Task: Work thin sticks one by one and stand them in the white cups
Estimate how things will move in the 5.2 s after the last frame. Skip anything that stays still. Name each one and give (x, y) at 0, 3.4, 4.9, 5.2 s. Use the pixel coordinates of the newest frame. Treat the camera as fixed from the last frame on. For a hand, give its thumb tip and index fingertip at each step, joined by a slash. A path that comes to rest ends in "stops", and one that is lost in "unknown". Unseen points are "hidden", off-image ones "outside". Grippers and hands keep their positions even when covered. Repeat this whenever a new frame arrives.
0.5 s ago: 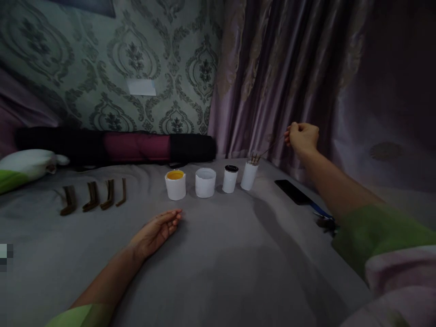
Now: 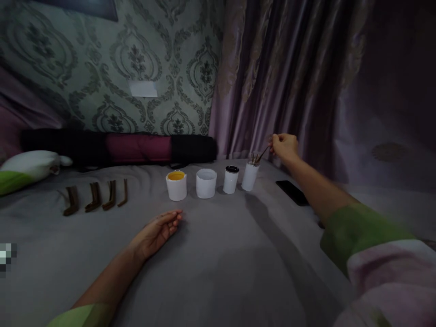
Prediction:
left hand: (178, 216)/(181, 211) (126, 199)/(133, 202) unknown
right hand: (273, 136)/(268, 141) (201, 190)/(178, 188) (178, 213)/(174, 221) (179, 213)/(174, 220)

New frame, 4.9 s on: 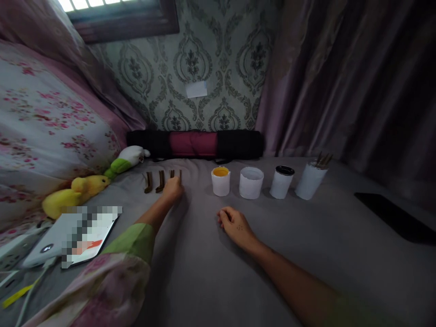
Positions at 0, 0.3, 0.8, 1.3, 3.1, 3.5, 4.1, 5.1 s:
thin golden stick: hidden hidden hidden hidden hidden (183, 179) (188, 182) (197, 189)
right hand: (221, 211)/(217, 217) (222, 211)/(217, 217) (222, 211)/(217, 218) (221, 211)/(217, 218) (221, 212)/(217, 218) (221, 213)/(218, 218) (221, 211)/(217, 218) (233, 198)/(230, 200)

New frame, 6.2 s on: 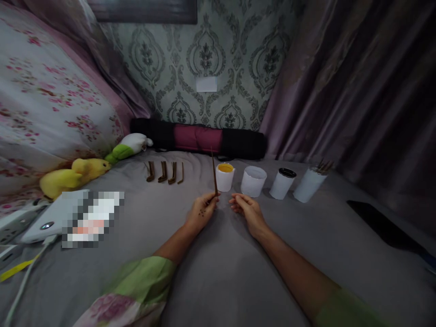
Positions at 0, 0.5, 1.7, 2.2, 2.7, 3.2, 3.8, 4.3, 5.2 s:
thin golden stick: (215, 173) (226, 173) (242, 191) (244, 191) (243, 194) (243, 195) (243, 196) (243, 196) (243, 200)
left hand: (217, 199)/(221, 194) (219, 202)/(225, 199) (218, 210)/(225, 205) (220, 208)/(227, 205) (220, 207)/(225, 205) (220, 204)/(223, 202) (223, 198)/(226, 202) (224, 202)/(228, 205) (225, 206)/(229, 207)
right hand: (238, 196)/(232, 196) (237, 196)/(233, 196) (237, 198)/(234, 194) (238, 196)/(234, 195) (237, 196)/(234, 196) (240, 195)/(237, 195) (241, 195)/(238, 195) (241, 195)/(238, 196) (250, 196)/(247, 197)

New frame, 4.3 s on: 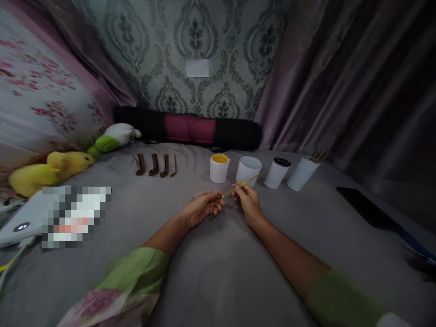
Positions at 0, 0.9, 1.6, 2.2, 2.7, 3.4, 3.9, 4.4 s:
thin golden stick: (239, 186) (239, 190) (244, 190) (246, 190) (246, 191) (286, 182) (335, 165) (374, 146)
right hand: (236, 186)/(233, 186) (246, 186)/(242, 187) (269, 178)/(263, 180) (271, 180)/(266, 182) (275, 179)/(270, 182) (322, 171)/(317, 174) (399, 154)/(388, 156) outside

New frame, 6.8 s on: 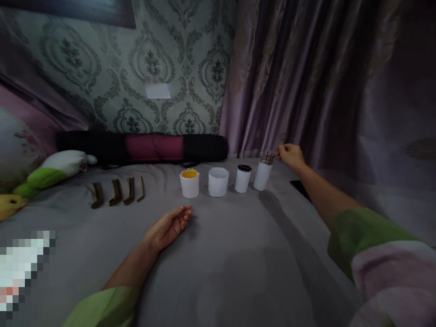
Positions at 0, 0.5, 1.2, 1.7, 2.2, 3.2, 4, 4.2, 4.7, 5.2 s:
right hand: (280, 147)/(277, 151) (278, 150)/(275, 151) (272, 153)/(270, 155) (272, 155)/(270, 157) unknown

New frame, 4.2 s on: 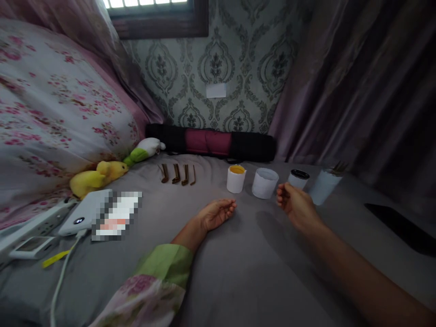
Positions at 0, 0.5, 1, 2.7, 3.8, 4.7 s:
right hand: (283, 184)/(282, 188) (259, 195)/(256, 201) (255, 199)/(251, 205) stops

